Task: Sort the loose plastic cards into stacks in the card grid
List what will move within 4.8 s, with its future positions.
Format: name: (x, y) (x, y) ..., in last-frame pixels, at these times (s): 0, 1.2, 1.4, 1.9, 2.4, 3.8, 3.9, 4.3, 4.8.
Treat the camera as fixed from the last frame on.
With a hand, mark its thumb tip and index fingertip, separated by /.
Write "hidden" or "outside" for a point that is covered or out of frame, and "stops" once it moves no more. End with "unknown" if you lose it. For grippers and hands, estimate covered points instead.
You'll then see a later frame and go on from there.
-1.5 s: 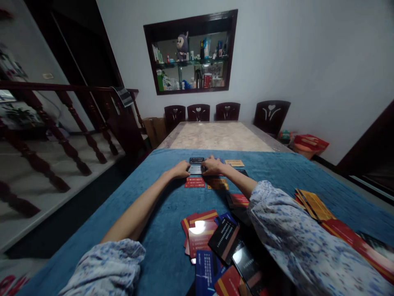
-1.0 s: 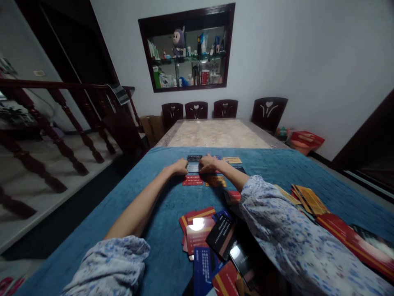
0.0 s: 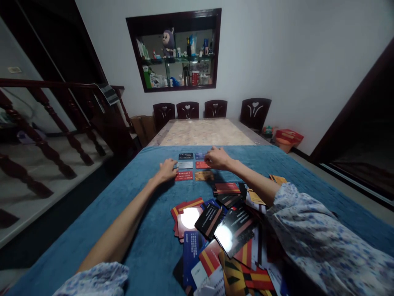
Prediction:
red card with white text: (225, 188) (224, 187) (224, 187) (225, 189) (225, 187) (223, 181) (223, 180) (222, 178) (219, 177)
left hand: (176, 169)/(178, 166) (224, 191)/(219, 192) (222, 193)/(218, 196) (220, 194)/(217, 199) (220, 189)/(222, 194) (214, 184)/(221, 176) (213, 183)/(221, 175) (214, 185)/(218, 173) (210, 184)/(215, 175)
right hand: (208, 162)/(207, 164) (235, 192)/(233, 190) (236, 194)/(235, 194) (236, 195)/(233, 194) (236, 188)/(231, 191) (235, 185)/(229, 178) (235, 187)/(228, 177) (235, 185)/(227, 174) (229, 185)/(226, 178)

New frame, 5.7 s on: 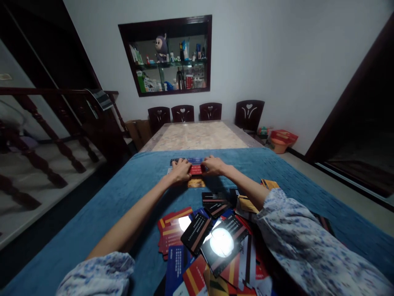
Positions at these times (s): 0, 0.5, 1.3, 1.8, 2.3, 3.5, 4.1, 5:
left hand: (188, 175)/(192, 171) (189, 175)/(191, 172) (187, 176)/(189, 172) (189, 172)/(191, 169) (195, 183)/(197, 181) (208, 203)/(209, 199) (208, 203)/(209, 201) (198, 193)/(204, 195)
right hand: (204, 174)/(204, 170) (204, 174)/(203, 171) (203, 175)/(203, 172) (204, 171)/(204, 168) (214, 178)/(214, 181) (226, 203)/(218, 198) (226, 200)/(218, 199) (221, 186)/(215, 185)

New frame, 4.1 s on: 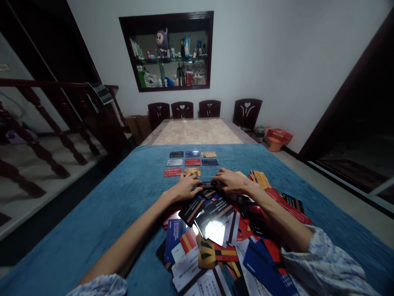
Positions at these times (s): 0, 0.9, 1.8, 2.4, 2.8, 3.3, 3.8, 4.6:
black card with white text: (207, 185) (206, 180) (204, 178) (203, 176) (202, 176) (201, 178) (199, 176) (183, 161)
left hand: (202, 189)/(203, 188) (194, 181)/(199, 183) (192, 183)/(202, 175) (191, 181)/(201, 171) (193, 184)/(199, 170) (192, 185)/(200, 173) (191, 183)/(196, 173) (176, 167)/(180, 160)
right hand: (218, 187)/(212, 186) (214, 175)/(209, 174) (215, 182)/(208, 173) (213, 183)/(206, 170) (211, 182)/(206, 170) (210, 185)/(206, 172) (207, 183)/(203, 172) (189, 166)/(189, 160)

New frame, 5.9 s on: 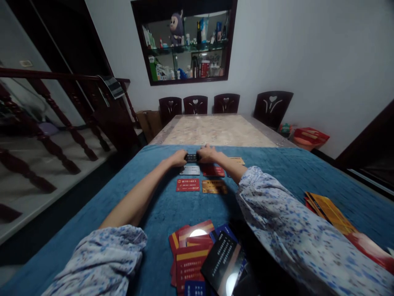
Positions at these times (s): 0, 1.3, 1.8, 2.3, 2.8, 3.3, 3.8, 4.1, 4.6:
red card with gold stripe: (195, 229) (195, 229) (195, 229) (195, 229) (196, 228) (196, 220) (192, 202) (193, 205) (195, 209)
left hand: (184, 162)/(188, 160) (181, 164)/(188, 156) (183, 179)/(187, 176) (188, 208)/(190, 211) (192, 217)/(191, 223) (193, 211)/(189, 221) (187, 207)/(189, 202) (183, 205)/(187, 204) (185, 217)/(193, 201)
right hand: (198, 163)/(197, 157) (200, 163)/(197, 159) (202, 183)/(200, 183) (205, 220)/(202, 215) (207, 229)/(201, 223) (204, 216)/(202, 214) (202, 201)/(199, 197) (205, 202)/(202, 201) (209, 196)/(202, 198)

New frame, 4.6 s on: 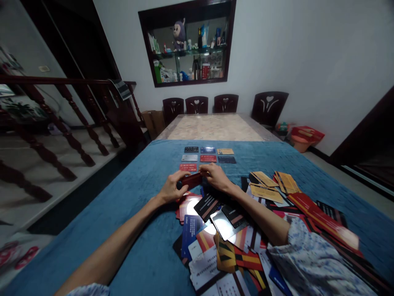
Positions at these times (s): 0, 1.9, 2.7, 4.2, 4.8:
left hand: (186, 186)/(191, 176) (189, 183)/(188, 189) (182, 176)/(189, 176) (183, 180)/(186, 180) (183, 183)/(188, 173)
right hand: (203, 174)/(198, 175) (202, 183)/(197, 181) (200, 171)/(198, 171) (206, 175)/(200, 175) (204, 180)/(197, 171)

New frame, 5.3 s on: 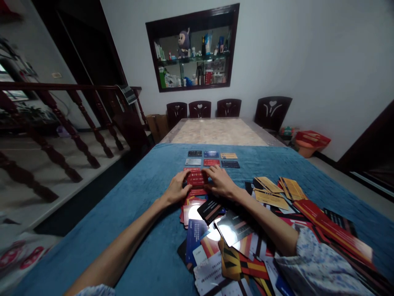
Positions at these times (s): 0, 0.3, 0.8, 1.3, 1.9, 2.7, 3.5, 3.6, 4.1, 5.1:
red card with gold stripe: (196, 178) (194, 175) (192, 171) stops
left hand: (189, 186)/(193, 171) (188, 183)/(191, 170) (186, 177)/(190, 168) (185, 176)/(189, 169) (183, 176)/(188, 171) (184, 175)/(188, 173) (185, 174)/(187, 174) (186, 173)/(188, 175) (199, 193)/(202, 195) (205, 218)/(205, 213)
right hand: (206, 185)/(201, 171) (203, 183)/(200, 170) (200, 177)/(200, 171) (199, 176)/(199, 172) (198, 176)/(198, 173) (198, 176)/(197, 173) (204, 175)/(201, 172) (206, 177)/(204, 175) (217, 196)/(209, 192) (219, 210)/(208, 200)

